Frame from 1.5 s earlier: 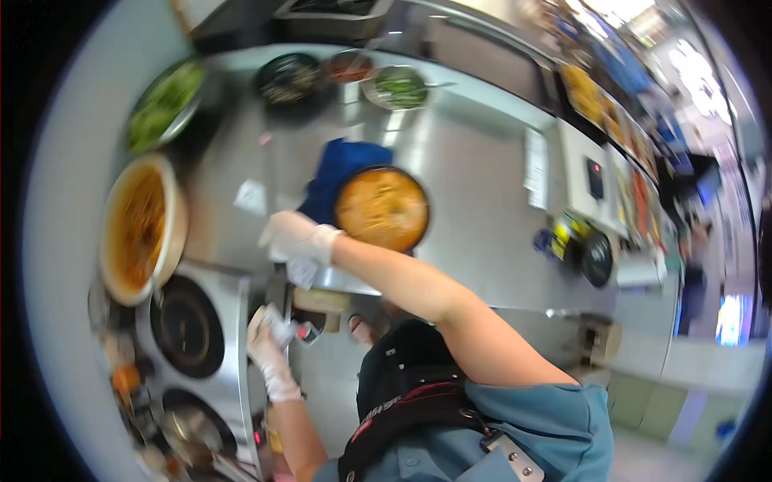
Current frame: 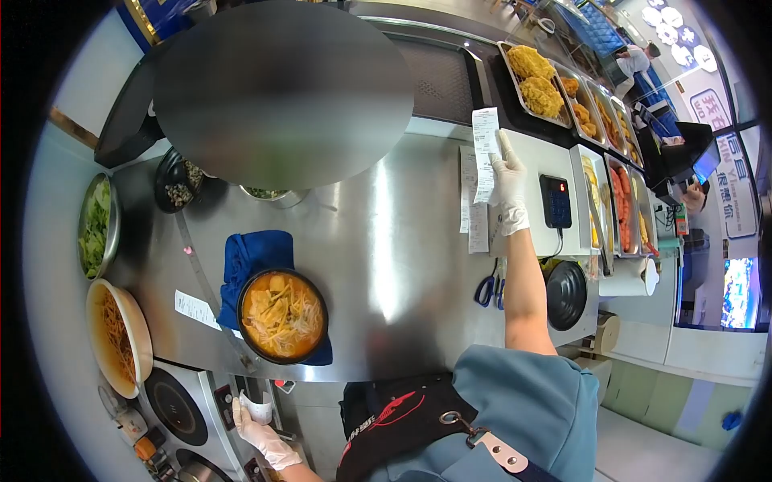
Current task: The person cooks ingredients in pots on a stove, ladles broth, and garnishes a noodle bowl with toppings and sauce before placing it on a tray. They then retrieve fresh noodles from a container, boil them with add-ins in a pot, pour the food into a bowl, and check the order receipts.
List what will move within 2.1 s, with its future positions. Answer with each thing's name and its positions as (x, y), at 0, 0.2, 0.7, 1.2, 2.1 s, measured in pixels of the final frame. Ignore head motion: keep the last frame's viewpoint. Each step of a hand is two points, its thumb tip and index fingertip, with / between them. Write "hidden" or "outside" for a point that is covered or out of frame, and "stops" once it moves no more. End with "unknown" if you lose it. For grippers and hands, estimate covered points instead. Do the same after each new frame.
long white order receipt: (486, 154) (488, 154) (486, 174) hidden hidden
curled white paper receipt: (256, 408) (258, 409) (261, 406) (257, 398) (206, 359)
left hand: (242, 406)/(235, 396) (243, 407)/(236, 396) (246, 406)/(242, 395) (240, 389)/(234, 380) (200, 357)/(196, 348)
right hand: (491, 154)/(501, 135) (489, 156)/(489, 145) (473, 185)/(478, 179) (219, 284)/(215, 280) (180, 289)/(179, 283)

